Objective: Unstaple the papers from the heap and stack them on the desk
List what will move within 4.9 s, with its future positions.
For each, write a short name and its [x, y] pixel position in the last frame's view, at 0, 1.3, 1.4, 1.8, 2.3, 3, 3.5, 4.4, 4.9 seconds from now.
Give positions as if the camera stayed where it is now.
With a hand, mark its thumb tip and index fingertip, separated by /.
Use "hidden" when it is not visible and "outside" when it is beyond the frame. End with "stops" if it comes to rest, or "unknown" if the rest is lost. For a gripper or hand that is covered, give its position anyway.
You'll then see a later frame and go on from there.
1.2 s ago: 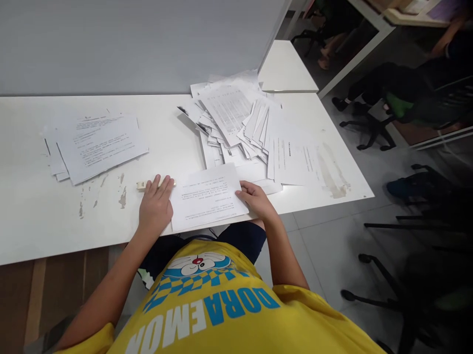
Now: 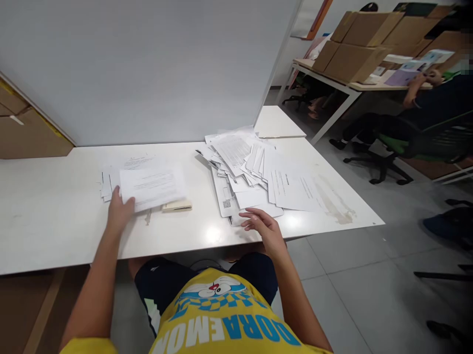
paper set with bold title: [293, 189] [291, 182] [267, 198] [220, 211] [216, 217] [216, 213] [218, 218] [222, 222] [222, 221]
right hand: [251, 215]/[246, 211] [283, 213]/[277, 195] [264, 222]/[257, 203] [252, 221]/[259, 202] [240, 218]/[239, 211] [242, 209]/[241, 201] [246, 212]/[245, 205] [247, 218]/[247, 210] [247, 215]/[247, 209]

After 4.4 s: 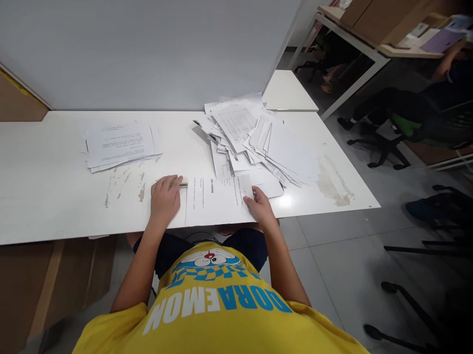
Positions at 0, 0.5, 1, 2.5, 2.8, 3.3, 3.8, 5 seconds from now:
paper set with bold title: [217, 201] [217, 199] [220, 197] [137, 139] [129, 136] [135, 137] stops
paper set with table form: hidden hidden hidden [305, 148] [305, 148] [311, 151] [314, 154] [256, 186]
left hand: [175, 189]/[183, 178] [180, 191]/[189, 179] [178, 192]/[190, 179] [112, 146]/[112, 140] [112, 147]/[93, 126] [125, 154]/[118, 136] [122, 146]/[112, 127] [197, 181]/[211, 174]
right hand: [244, 197]/[244, 189] [244, 194]/[245, 188] [245, 193]/[245, 187] [263, 154]/[271, 142] [277, 157]/[274, 154] [272, 154]/[284, 149] [291, 154]/[285, 154] [273, 192]/[273, 183]

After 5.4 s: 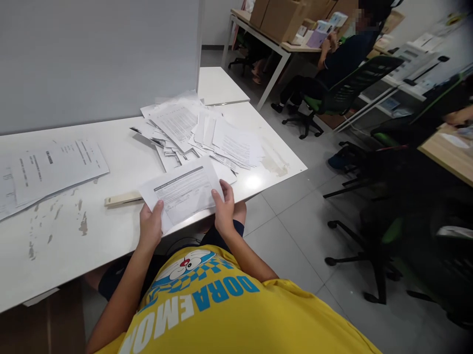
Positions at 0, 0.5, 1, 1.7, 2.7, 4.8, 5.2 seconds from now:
paper set with table form: [183, 193] [175, 201] [183, 201] [179, 208] [193, 195] [49, 166] [49, 166]
printed paper set with text: [235, 144] [235, 144] [235, 144] [235, 144] [235, 144] [240, 157] [236, 144]
left hand: [161, 199]/[160, 194] [150, 208]/[140, 201] [143, 209]/[140, 194] [140, 209]/[142, 192] [141, 213]/[138, 193] [27, 189]/[16, 190] [32, 185]/[30, 186]
right hand: [214, 189]/[218, 180] [209, 192]/[207, 183] [214, 196]/[212, 191] [210, 201]/[207, 196] [228, 191]/[225, 184] [214, 150]/[219, 145] [237, 150]/[228, 151]

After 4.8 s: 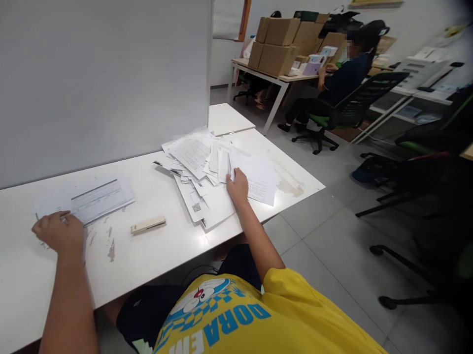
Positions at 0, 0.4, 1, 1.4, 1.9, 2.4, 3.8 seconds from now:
printed paper set with text: [253, 179] [247, 169] [213, 210] [199, 224] [186, 222] [185, 224] [191, 230]
left hand: [76, 217]/[69, 218] [81, 213]/[79, 215] [191, 212]/[200, 207] [167, 236]/[162, 212] [169, 227]/[136, 211] [158, 224]/[145, 207] [162, 232]/[166, 214]
right hand: [228, 174]/[231, 168] [249, 174]/[241, 175] [244, 202]/[244, 199] [234, 211]/[235, 207] [221, 214]/[220, 208] [217, 221]/[216, 221] [214, 228]/[216, 229]

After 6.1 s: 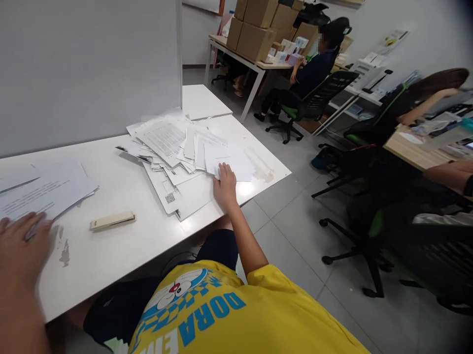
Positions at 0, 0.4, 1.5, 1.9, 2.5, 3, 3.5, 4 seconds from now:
paper set with sparse text: [228, 161] [224, 167] [168, 210] [171, 210] [111, 204] [106, 223] [106, 246] [116, 253]
loose printed sheets: hidden hidden [209, 193] [208, 195] [188, 197] [193, 197] [212, 183] [203, 190]
right hand: [216, 178]/[216, 165] [213, 186]/[206, 179] [219, 196]/[226, 183] [226, 192]/[226, 182] [200, 217]/[207, 196] [193, 207]/[196, 189] [224, 189]/[219, 176] [149, 227]/[151, 190]

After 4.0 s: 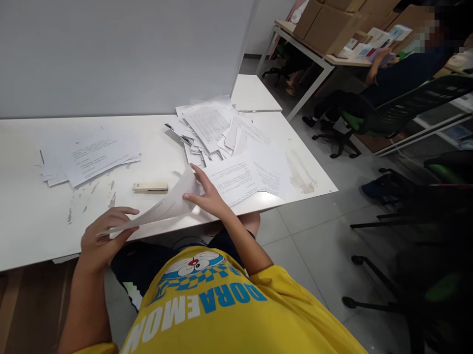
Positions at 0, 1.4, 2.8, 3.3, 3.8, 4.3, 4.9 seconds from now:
paper set with sparse text: [159, 206] [197, 203] [198, 206] [195, 205] [211, 198] [131, 172] [91, 150]
left hand: [136, 225]/[125, 226] [154, 198]/[159, 186] [160, 201]/[164, 185] [155, 200]/[166, 184] [153, 201]/[164, 182] [108, 185]/[87, 168] [99, 169]/[79, 154]
right hand: [182, 196]/[189, 165] [220, 193]/[221, 193] [225, 196]/[223, 188] [222, 196]/[221, 188] [238, 191]/[238, 181] [203, 175]/[202, 167] [245, 187]/[245, 184]

